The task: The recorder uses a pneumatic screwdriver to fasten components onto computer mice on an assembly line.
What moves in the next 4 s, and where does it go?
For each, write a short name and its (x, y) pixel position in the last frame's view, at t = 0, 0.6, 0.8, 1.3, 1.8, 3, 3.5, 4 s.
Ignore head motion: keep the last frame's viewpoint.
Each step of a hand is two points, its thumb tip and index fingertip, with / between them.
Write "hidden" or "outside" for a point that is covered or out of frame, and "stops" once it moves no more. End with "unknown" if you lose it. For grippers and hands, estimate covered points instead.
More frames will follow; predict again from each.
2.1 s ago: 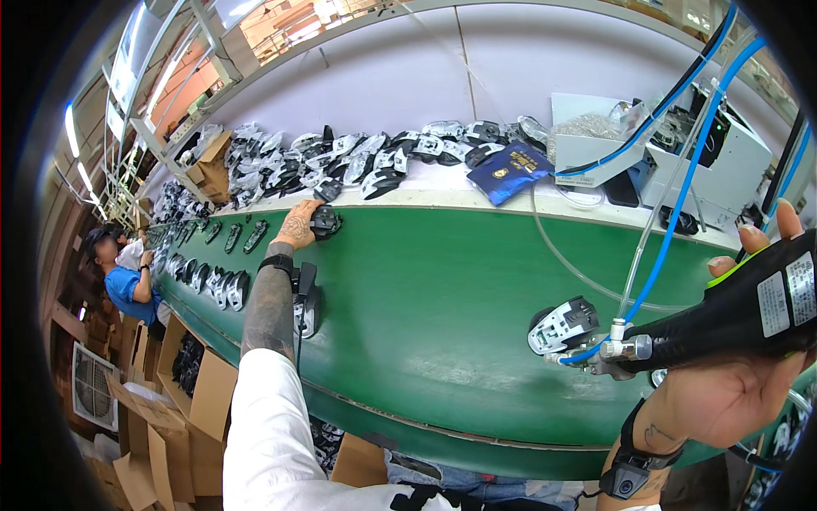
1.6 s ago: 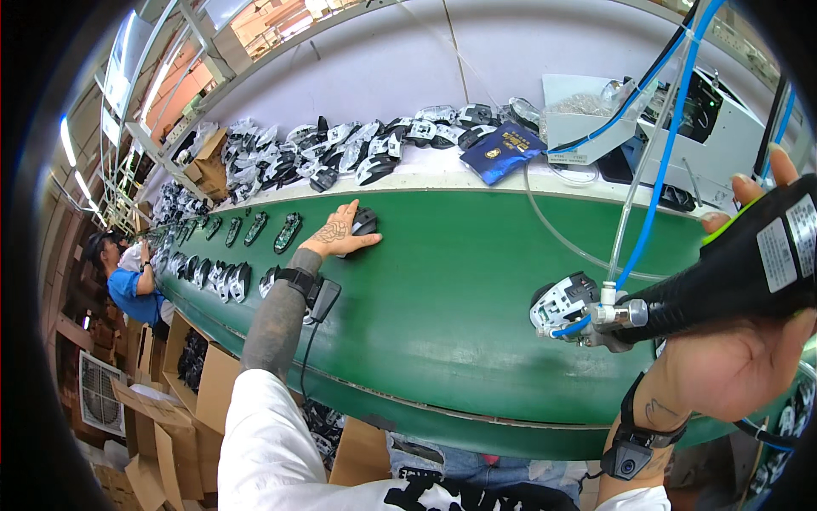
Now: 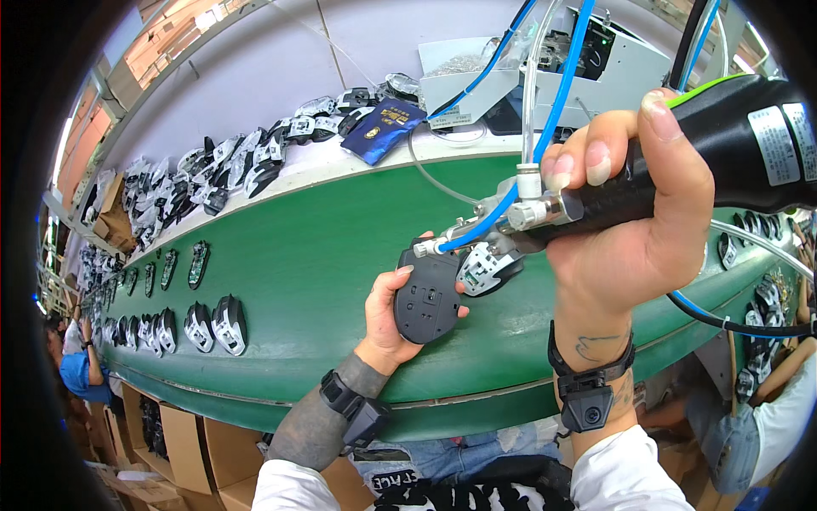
black pneumatic screwdriver: (657, 172) (651, 178) (645, 170) (645, 165) (602, 199) (624, 198) (594, 204) (637, 198)
black and white computer mouse: (426, 294) (408, 281) (412, 285) (415, 286) (377, 267) (376, 265) (375, 272) (385, 270)
left hand: (402, 267)/(444, 248) (394, 259)/(404, 233) (390, 264)/(412, 233) (396, 266)/(420, 230) (351, 246)/(373, 220) (348, 242)/(369, 221) (346, 250)/(373, 222) (360, 249)/(389, 237)
right hand: (668, 127)/(625, 97) (679, 122)/(647, 96) (650, 114)/(624, 95) (642, 114)/(619, 91) (546, 147)/(534, 104) (644, 131)/(582, 88) (593, 150)/(545, 106) (620, 141)/(570, 96)

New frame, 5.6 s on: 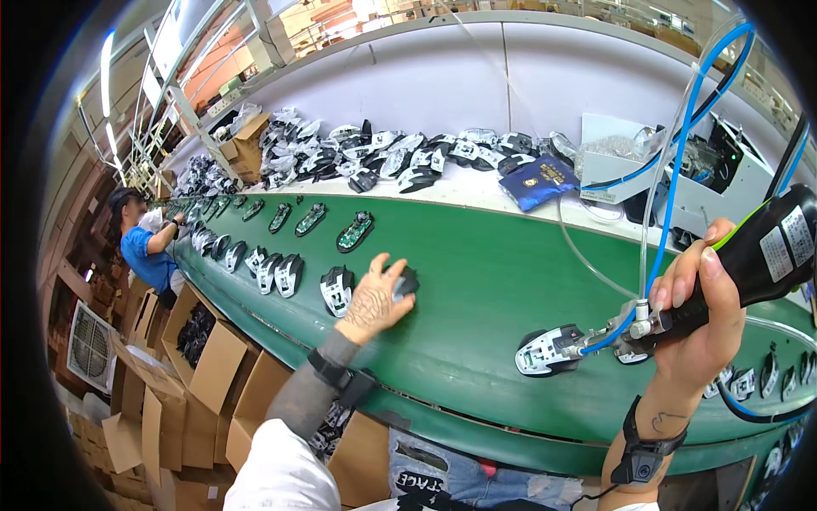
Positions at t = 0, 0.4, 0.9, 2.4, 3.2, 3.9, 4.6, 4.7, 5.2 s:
black pneumatic screwdriver: (721, 287) (720, 281) (745, 292) (729, 291) (732, 289) (697, 293) (707, 297) (710, 297) (687, 279)
black and white computer mouse: (403, 282) (359, 222) (510, 271) (533, 320) (531, 311) (513, 298) (522, 306) stops
left hand: (409, 293)/(400, 260) (368, 234)/(363, 207) (487, 239)/(509, 234) (509, 297)/(534, 279) (518, 292)/(528, 265) (492, 275)/(510, 257) (509, 285)/(524, 270) (510, 283)/(525, 269) (536, 292)/(526, 269)
right hand: (706, 254)/(706, 222) (699, 256)/(702, 225) (764, 260)/(747, 223) (747, 256)/(734, 224) (748, 256)/(735, 226) (677, 258)/(675, 229) (707, 262)/(684, 225) (704, 260)/(681, 222) (662, 246)/(661, 215)

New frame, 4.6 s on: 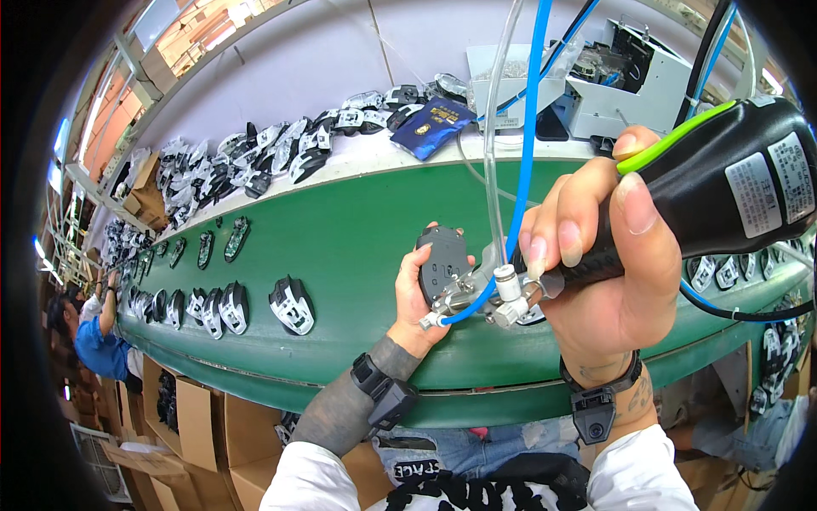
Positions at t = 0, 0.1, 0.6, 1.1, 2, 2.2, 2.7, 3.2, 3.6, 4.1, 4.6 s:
black pneumatic screwdriver: (651, 217) (655, 217) (617, 199) (647, 181) (654, 177) (662, 176) (666, 181) (657, 165) (669, 176) (674, 203) (692, 227)
black and white computer mouse: (443, 266) (445, 265) (442, 269) (459, 278) stops
black and white computer mouse: (291, 305) (291, 305) (291, 305) (289, 282) (242, 229) (247, 228) (246, 233) (255, 236) (264, 261) (310, 301) (498, 292)
left hand: (426, 246)/(439, 225) (426, 244)/(440, 223) (456, 246)/(441, 223) (312, 296)/(285, 259) (254, 239)/(240, 214) (259, 236)/(243, 213) (258, 226)/(235, 214) (272, 237)/(247, 230) (344, 194)/(384, 187) (415, 235)/(439, 219) (452, 255)/(482, 236)
right hand: (641, 175)/(598, 133) (636, 173)/(592, 131) (570, 167)/(564, 128) (599, 160)/(596, 115) (597, 156)/(600, 121) (608, 153)/(609, 119) (619, 148)/(612, 118) (605, 131)/(602, 101) (677, 139)/(660, 115) (722, 169)/(686, 122) (741, 200)/(710, 156)

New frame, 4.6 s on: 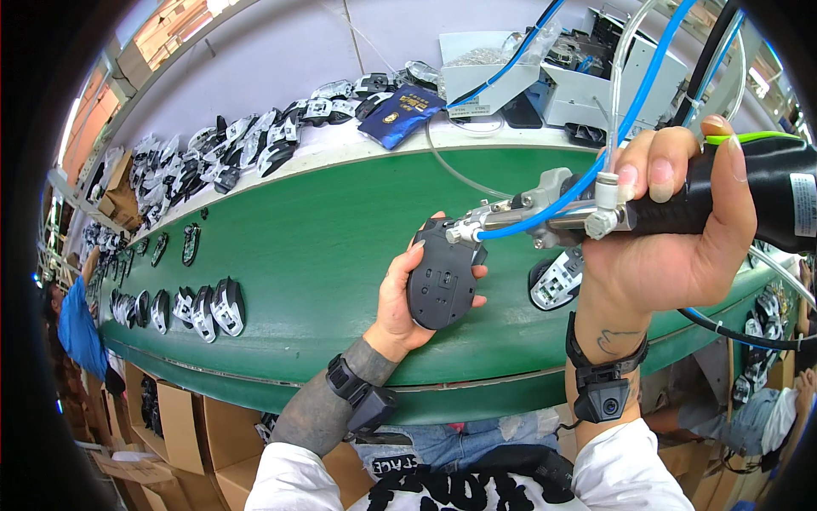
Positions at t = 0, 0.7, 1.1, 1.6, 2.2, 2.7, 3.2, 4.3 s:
black pneumatic screwdriver: (683, 198) (684, 183) (677, 175) (677, 170) (645, 187) (670, 181) (630, 194) (656, 148)
black and white computer mouse: (442, 273) (428, 259) (421, 263) (392, 246) (372, 243) (376, 246) (404, 249) (471, 259)
black and white computer mouse: (227, 307) (227, 307) (227, 307) (227, 307) (227, 307) (227, 307) (227, 307) (281, 275)
left hand: (413, 243)/(447, 223) (399, 231)/(424, 206) (398, 236)/(429, 207) (381, 218)/(400, 200) (362, 214)/(385, 191) (367, 217)/(386, 206) (391, 223)/(414, 207) (302, 277)/(280, 255)
right hand: (738, 168)/(700, 116) (723, 140)/(682, 91) (716, 135)/(676, 91) (710, 124)/(664, 84) (658, 135)/(605, 91) (685, 125)/(629, 76) (643, 138)/(590, 102) (607, 130)/(588, 78)

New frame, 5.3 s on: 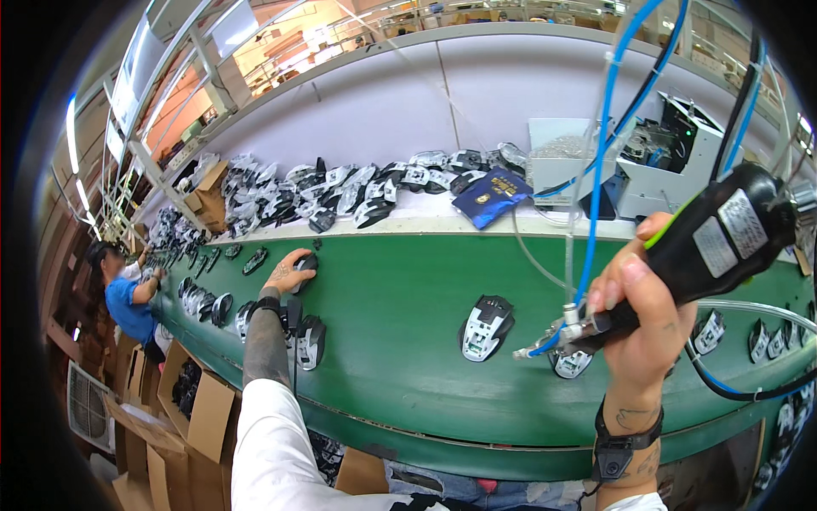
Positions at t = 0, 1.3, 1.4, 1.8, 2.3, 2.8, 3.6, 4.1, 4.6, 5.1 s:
black pneumatic screwdriver: (670, 268) (705, 298) (707, 299) (714, 306) (698, 288) (698, 288) (694, 302) (705, 307) (678, 301) (698, 303)
black and white computer mouse: (304, 268) (512, 351) (513, 351) (501, 355) (498, 342) (500, 344) (468, 322) (457, 315) (475, 324) (469, 321)
left hand: (313, 273)/(312, 251) (492, 329)/(514, 303) (493, 330)/(517, 304) (502, 339)/(526, 307) (485, 323)/(508, 296) (483, 327)/(511, 295) (459, 299)/(477, 278) (453, 294)/(462, 273) (459, 302)/(481, 277) (464, 298)/(478, 293)
right hand: (633, 259)/(640, 221) (703, 271)/(696, 233) (704, 272)/(698, 232) (724, 282)/(711, 236) (709, 254)/(696, 217) (713, 259)/(700, 222) (703, 273)/(678, 230) (739, 275)/(707, 224) (690, 269)/(657, 231) (718, 262)/(680, 213)

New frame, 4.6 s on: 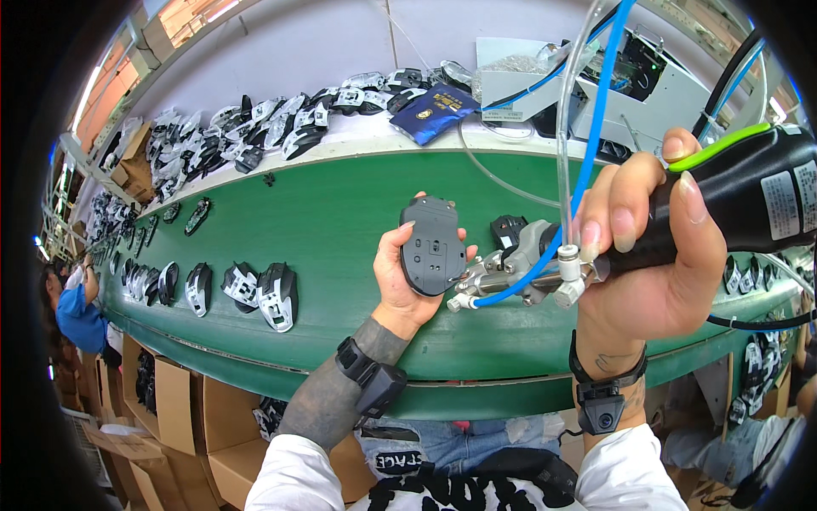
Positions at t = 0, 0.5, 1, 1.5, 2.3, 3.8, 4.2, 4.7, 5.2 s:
black pneumatic screwdriver: (683, 217) (705, 223) (681, 227) (690, 199) (712, 256) (687, 246) (694, 241) (659, 259) (660, 250)
black and white computer mouse: (431, 245) (423, 244) (443, 253) (423, 228) (436, 262) stops
black and white mouse shell: (277, 296) (277, 296) (277, 296) (277, 296) (284, 318) (200, 272) (202, 276) (246, 433) hidden
black and white mouse shell: (241, 285) (241, 285) (241, 285) (241, 285) (241, 285) (206, 273) (211, 274) (250, 434) hidden
black and white mouse shell: (198, 289) (198, 289) (198, 289) (198, 289) (198, 289) (206, 278) (210, 278) (253, 438) hidden
left hand: (406, 224)/(427, 195) (409, 220)/(424, 214) (425, 230)/(444, 214) (458, 231)/(440, 198) (330, 310)/(303, 276) (228, 289)/(202, 252) (233, 287)/(206, 253) (250, 423)/(228, 414) (275, 450)/(267, 453)
right hand: (698, 183)/(656, 139) (726, 183)/(684, 123) (703, 189)/(659, 131) (691, 166)/(654, 115) (617, 299)/(706, 274) (598, 288)/(687, 261) (601, 289)/(677, 260) (617, 270)/(689, 255) (622, 257)/(683, 244)

